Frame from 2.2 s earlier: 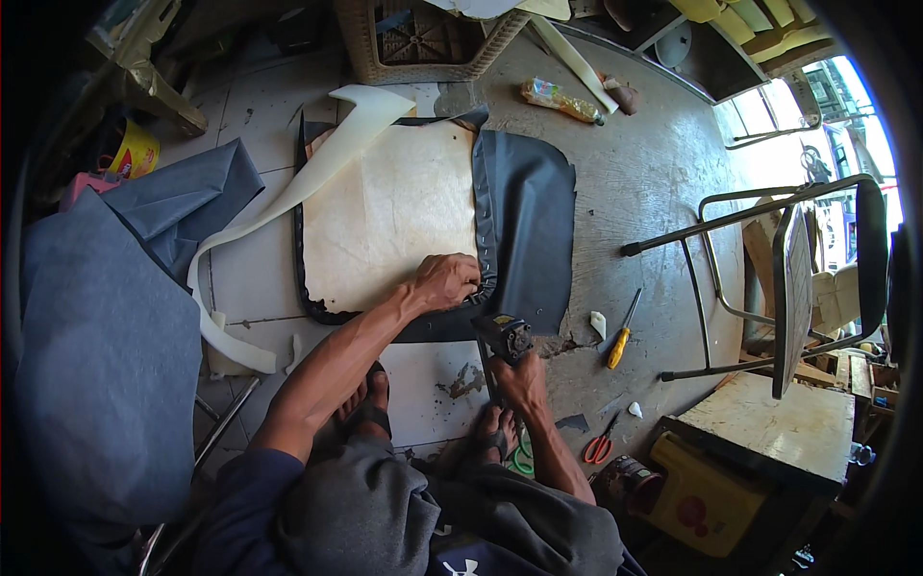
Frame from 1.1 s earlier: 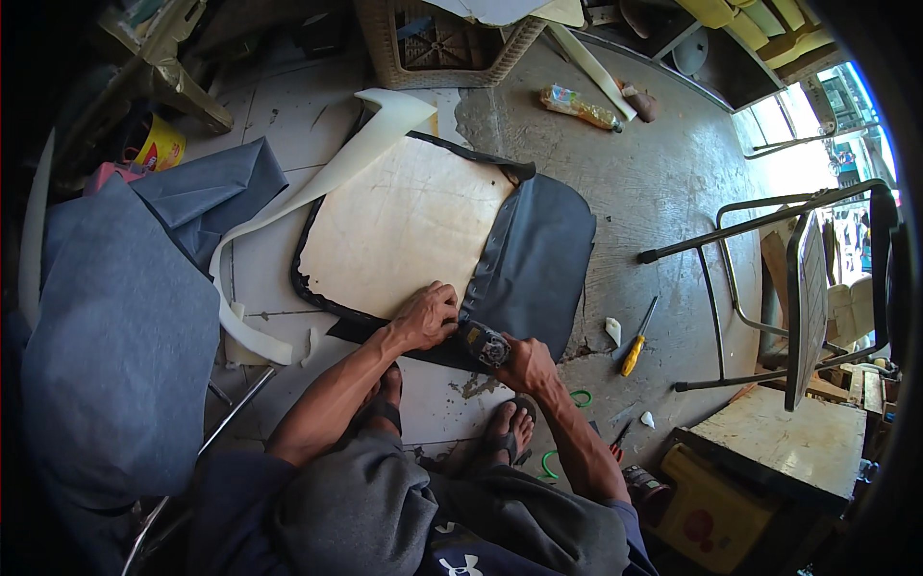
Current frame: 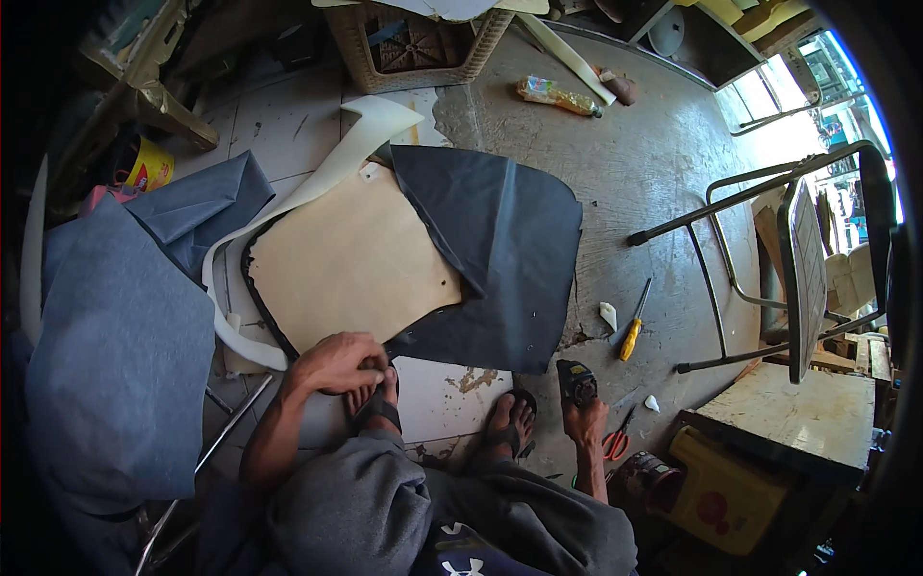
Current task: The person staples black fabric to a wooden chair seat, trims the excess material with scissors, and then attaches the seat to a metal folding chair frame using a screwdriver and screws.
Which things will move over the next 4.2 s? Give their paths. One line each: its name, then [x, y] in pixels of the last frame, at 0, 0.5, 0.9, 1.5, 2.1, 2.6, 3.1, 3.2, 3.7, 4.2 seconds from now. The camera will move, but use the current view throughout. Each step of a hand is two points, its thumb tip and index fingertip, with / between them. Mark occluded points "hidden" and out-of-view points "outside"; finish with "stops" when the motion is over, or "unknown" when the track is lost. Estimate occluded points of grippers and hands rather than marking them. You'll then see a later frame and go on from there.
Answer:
wooden chair seat with black vinyl cover: [353, 262] [346, 274] [330, 270] [330, 263] [378, 265] [377, 263] [379, 264] [379, 263] [378, 262] [386, 253]
blue pneumatic staple gun: [578, 386] [551, 362] [479, 326] [468, 321] [514, 354] [483, 359] [487, 352] [485, 351] [515, 343] [528, 353]
left hand: [385, 373]/[383, 363] [472, 298]/[466, 283] [434, 305]/[430, 304] [432, 300]/[429, 290] [461, 342]/[456, 337] [458, 342]/[455, 337] [456, 338]/[453, 335] [455, 338]/[451, 335] [450, 355]/[445, 347] [475, 338]/[467, 327]
right hand: [568, 398]/[575, 402] [541, 381]/[549, 385] [484, 346]/[483, 325] [481, 335]/[483, 315] [516, 370]/[511, 349] [498, 374]/[498, 356] [501, 366]/[500, 346] [498, 365]/[499, 344] [514, 361]/[515, 339] [523, 369]/[529, 366]

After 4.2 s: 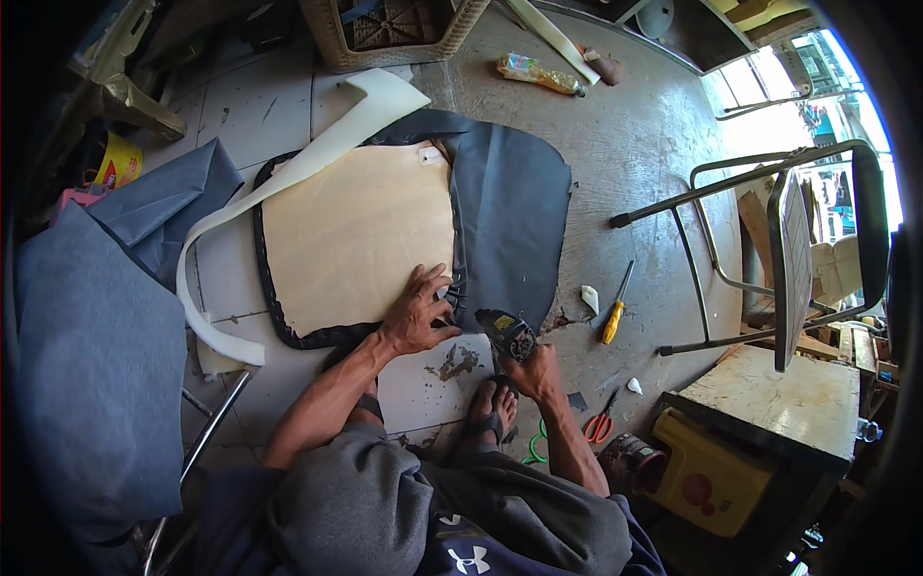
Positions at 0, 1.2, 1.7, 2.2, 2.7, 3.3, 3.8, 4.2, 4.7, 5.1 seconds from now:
wooden chair seat with black vinyl cover: [359, 239] [357, 238] [359, 236] [359, 231] [394, 238] [391, 237] [380, 238] [380, 238] [376, 247] [384, 244]
blue pneumatic staple gun: [509, 338] [484, 328] [471, 318] [517, 336] [527, 326] [553, 313] [580, 392] [584, 402] stops
long white foam strip: [274, 183] [274, 183] [274, 183] [274, 183] [274, 183] [274, 183] [325, 234] [351, 347] [322, 269] [322, 269]
left hand: [454, 324]/[445, 313] [441, 317]/[440, 313] [440, 303]/[444, 302] [323, 278]/[310, 261] [335, 303]/[345, 297] [319, 304]/[323, 292] [284, 189]/[291, 152] [260, 195]/[297, 181] [469, 362]/[484, 313] [472, 321]/[477, 314]
right hand: [504, 356]/[510, 351] [481, 351]/[487, 331] [473, 348]/[482, 333] [513, 356]/[523, 358] [516, 345]/[522, 345] [540, 327]/[547, 331] [565, 403]/[583, 391] [508, 328]/[532, 296] [499, 321]/[501, 326] [474, 328]/[473, 330]

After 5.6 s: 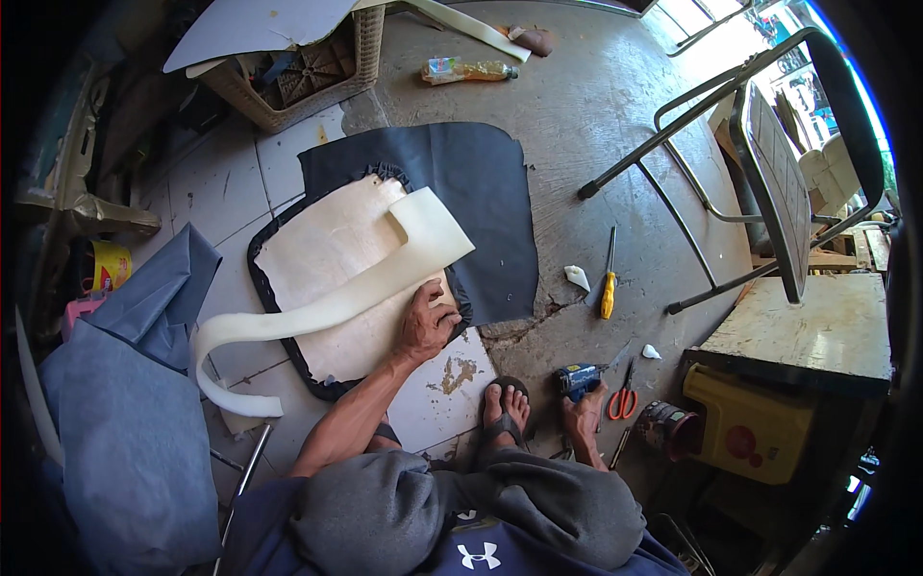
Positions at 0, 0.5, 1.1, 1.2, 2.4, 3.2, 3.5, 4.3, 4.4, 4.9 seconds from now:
blue pneumatic staple gun: [580, 383] [507, 342] [498, 338] [500, 339] [463, 343] [472, 329] [465, 332] [462, 345] [463, 344] [485, 335]
left hand: [458, 320]/[454, 313] [457, 317]/[451, 314] [450, 326]/[446, 317] [450, 330]/[446, 318] [440, 333]/[438, 327] [447, 326]/[448, 319] [444, 326]/[442, 320] [440, 333]/[438, 329] [438, 335]/[435, 329] [452, 325]/[445, 325]
right hand: [564, 397]/[599, 377] [516, 355]/[516, 332] [509, 351]/[503, 330] [514, 352]/[508, 332] [490, 356]/[484, 336] [501, 346]/[496, 326] [496, 346]/[489, 325] [486, 363]/[483, 335] [487, 361]/[484, 334] [497, 353]/[501, 344]

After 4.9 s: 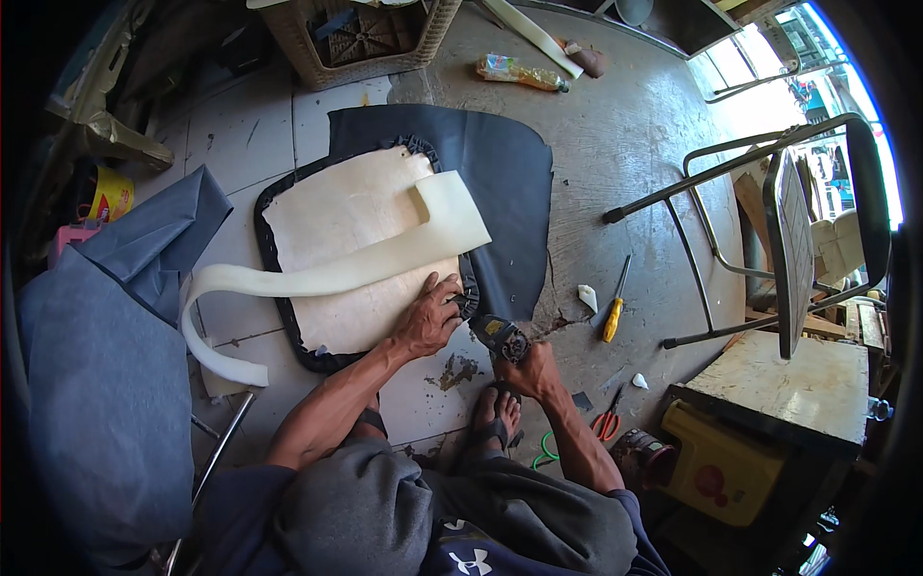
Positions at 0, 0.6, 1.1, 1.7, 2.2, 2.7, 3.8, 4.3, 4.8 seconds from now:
wooden chair seat with black vinyl cover: [365, 252] [364, 250] [364, 247] [365, 241] [364, 244] [364, 244] [418, 229] [388, 255] [403, 240]
blue pneumatic staple gun: [500, 338] [493, 331] [478, 325] [467, 338] [526, 344] [564, 413] [572, 418] stops
long white foam strip: [320, 281] [320, 281] [320, 281] [320, 281] [304, 270] [186, 252] [216, 248] stops
orange-handled scissors: [609, 419] [609, 419] [609, 419] [609, 419] [609, 419] [609, 419] [609, 419] [612, 414] [521, 311]
left hand: [460, 321]/[452, 321] [441, 336]/[435, 326] [440, 322]/[435, 321] [423, 306]/[433, 305] [356, 252]/[348, 232] [238, 259]/[221, 258] [302, 285]/[325, 260] [334, 313]/[342, 285] [360, 336]/[359, 293]
right hand: [501, 357]/[505, 349] [490, 351]/[494, 338] [482, 347]/[488, 340] [467, 357]/[475, 340] [520, 359]/[528, 359] [522, 392]/[531, 378] [565, 322]/[580, 308] [600, 419]/[614, 416] [512, 317]/[534, 312]

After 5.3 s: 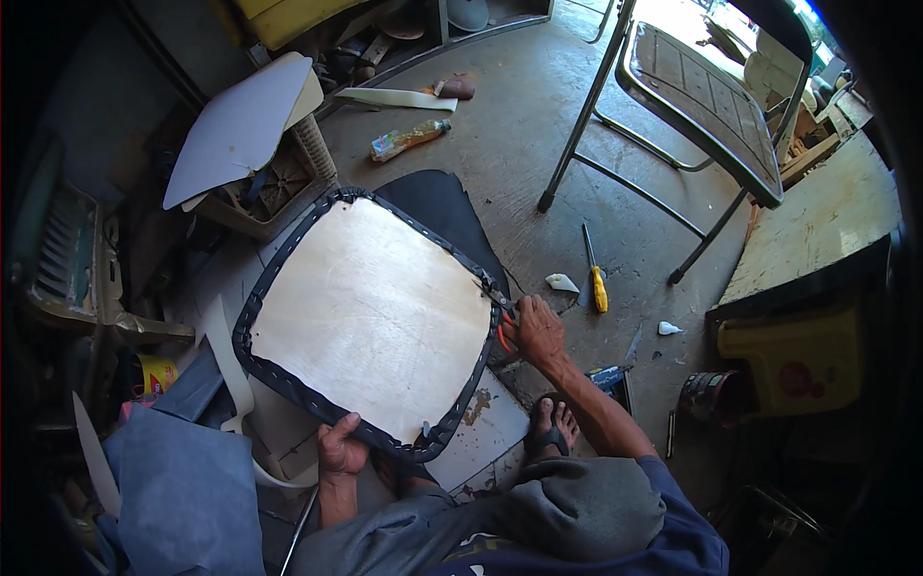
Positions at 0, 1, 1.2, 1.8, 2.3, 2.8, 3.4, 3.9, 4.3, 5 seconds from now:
wooden chair seat with black vinyl cover: [371, 323] [376, 289] [372, 291] [352, 273] [468, 245] [554, 239] [719, 99] [701, 118] [691, 115] [674, 141]
orange-handled scissors: [505, 317] [469, 410] [469, 407] [609, 330] [593, 336] stops
left hand: [355, 418]/[347, 383] [354, 380]/[342, 346] [349, 377]/[340, 349] [351, 384]/[335, 350] [387, 347]/[378, 290] [481, 131]/[470, 121] [609, 57]/[643, 45] [642, 52]/[618, 49] [624, 52]/[610, 47] [614, 88]/[603, 85]
right hand: [504, 322]/[522, 312] [481, 424]/[474, 395] [474, 430]/[484, 402] [604, 340]/[621, 329] [612, 265]/[600, 256] [656, 298]/[646, 290] [789, 246]/[790, 244] [798, 206]/[797, 218] [772, 188]/[778, 196] [778, 226]/[777, 221]

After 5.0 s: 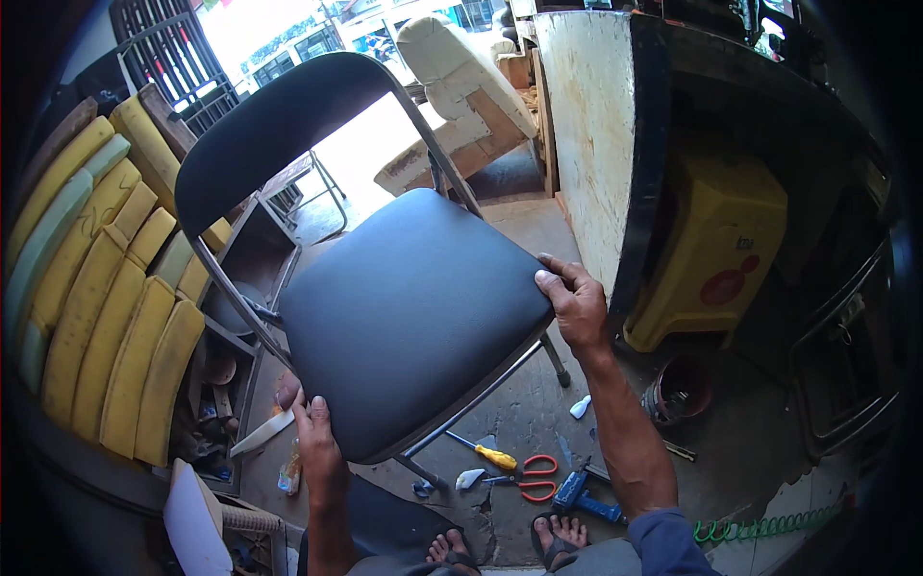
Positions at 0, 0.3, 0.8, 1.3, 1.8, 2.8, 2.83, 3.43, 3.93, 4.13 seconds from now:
wooden chair seat with black vinyl cover: [411, 317] [422, 319] [411, 314] [346, 237] [412, 309] [433, 319] [436, 321] [411, 264] [369, 249] [371, 286]
blue pneumatic staple gun: [587, 497] [587, 497] [587, 497] [587, 497] [587, 497] [587, 497] [587, 497] [617, 502] [672, 523] [672, 523]
left hand: [310, 395]/[314, 377] [320, 320]/[306, 292] [334, 206]/[320, 220] [218, 403]/[224, 356] [429, 541]/[431, 509] [422, 403]/[457, 337] [418, 401]/[461, 333] [340, 334]/[383, 260] [346, 287]/[368, 226] [362, 302]/[391, 230]
right hand: [543, 273]/[544, 258] [543, 275]/[542, 260] [571, 290]/[569, 275] [612, 317]/[605, 239] [486, 235]/[494, 208] [614, 380]/[611, 378] [620, 399]/[618, 397] [613, 527]/[621, 503] [609, 513]/[612, 495] [466, 517]/[470, 502]

